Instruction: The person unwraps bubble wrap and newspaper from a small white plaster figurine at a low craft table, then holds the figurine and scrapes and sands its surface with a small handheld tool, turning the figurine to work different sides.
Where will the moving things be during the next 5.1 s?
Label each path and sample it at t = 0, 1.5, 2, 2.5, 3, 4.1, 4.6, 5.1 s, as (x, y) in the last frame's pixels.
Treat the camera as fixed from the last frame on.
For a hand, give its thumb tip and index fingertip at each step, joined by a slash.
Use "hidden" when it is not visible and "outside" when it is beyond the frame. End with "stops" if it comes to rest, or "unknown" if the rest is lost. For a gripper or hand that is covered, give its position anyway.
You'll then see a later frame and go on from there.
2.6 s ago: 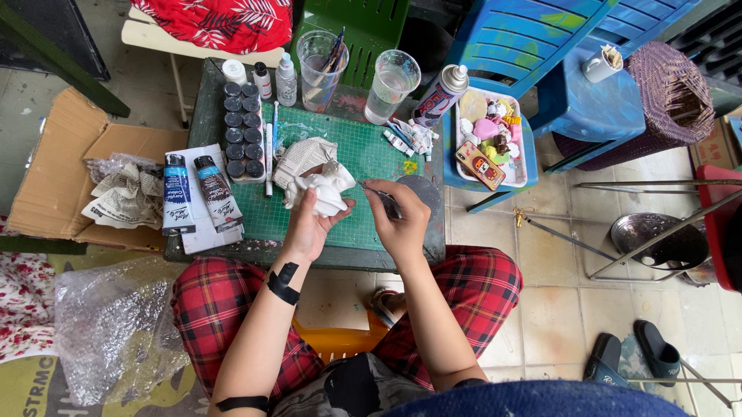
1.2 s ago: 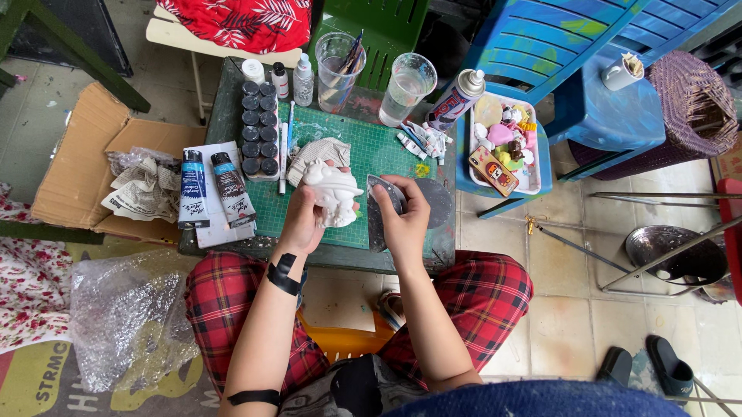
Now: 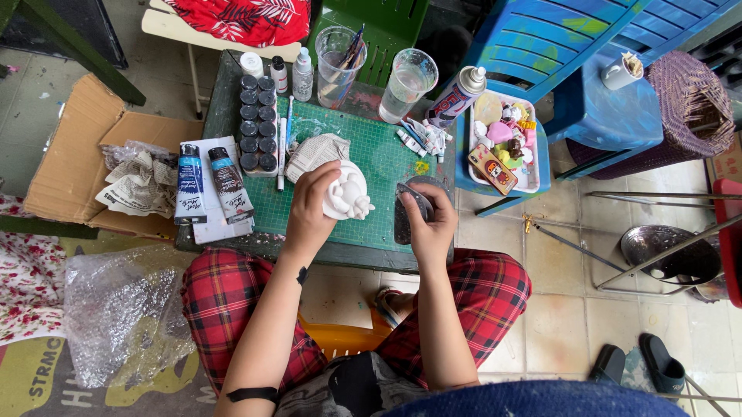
white plaster figurine: (345, 192) (345, 177) (341, 180) (340, 184) (346, 186) (340, 185) (335, 182) (354, 186)
folded gray sandpaper: (410, 208) (397, 212) (397, 216) (400, 209) (389, 205) (385, 207) (391, 210) (405, 211)
left hand: (351, 201)/(337, 173) (325, 179)/(334, 159) (344, 191)/(326, 161) (356, 198)/(327, 160) (363, 198)/(334, 164) (357, 190)/(321, 169) (354, 192)/(312, 166) (353, 198)/(347, 167)
right hand: (404, 195)/(412, 188) (390, 200)/(397, 191) (392, 205)/(397, 198) (393, 196)/(399, 188) (382, 187)/(388, 182) (375, 191)/(378, 188) (374, 194)/(380, 189) (392, 203)/(399, 198)

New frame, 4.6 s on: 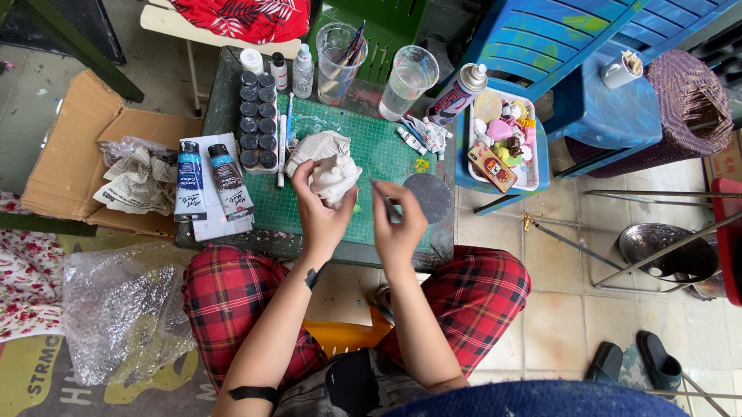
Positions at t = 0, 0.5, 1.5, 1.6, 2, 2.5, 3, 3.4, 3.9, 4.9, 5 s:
white plaster figurine: (335, 178) (354, 183) (353, 186) (352, 186) (342, 184) (359, 187) (350, 185) (352, 190) (353, 192) (329, 179) (331, 177)
folded gray sandpaper: (391, 207) (405, 208) (396, 207) (396, 211) (389, 211) (408, 201) (390, 209) (392, 200) (391, 203) (382, 219) (401, 212)
left hand: (353, 189)/(311, 163) (353, 195)/(347, 164) (362, 198)/(341, 165) (361, 198)/(337, 164) (356, 198)/(325, 164) (349, 192)/(340, 170) (370, 209)/(331, 163) (376, 217)/(346, 169) (373, 212)/(348, 178) (346, 193)/(309, 158) (324, 188)/(304, 153)
right hand: (374, 191)/(380, 186) (392, 200)/(400, 195) (382, 196)/(388, 193) (383, 199)/(390, 195) (384, 197)/(391, 192) (425, 177)/(429, 164) (399, 198)/(407, 180) (393, 194)/(398, 168) (390, 200)/(401, 172) (385, 217)/(389, 193) (400, 212)/(405, 189)

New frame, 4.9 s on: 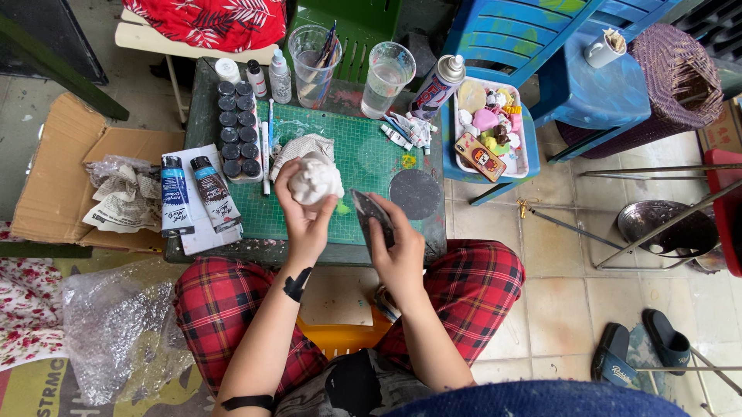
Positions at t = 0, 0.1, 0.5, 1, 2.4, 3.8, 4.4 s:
white plaster figurine: (315, 183) (318, 181) (330, 194) (327, 199) (338, 191) (329, 202) (360, 197)
folded gray sandpaper: (371, 219) (390, 210) (393, 201) (384, 223) (348, 216) (400, 204) (392, 244)
left hand: (334, 196)/(294, 164) (311, 193)/(290, 159) (309, 196)/(311, 161) (313, 201)/(306, 170) (313, 193)/(314, 173) (319, 196)/(322, 174) (330, 200)/(348, 174)
right hand: (373, 217)/(376, 192) (388, 211)/(391, 188) (390, 199)/(391, 177) (383, 214)/(387, 195) (350, 229)/(349, 222) (395, 208)/(400, 199) (404, 214)/(397, 213)

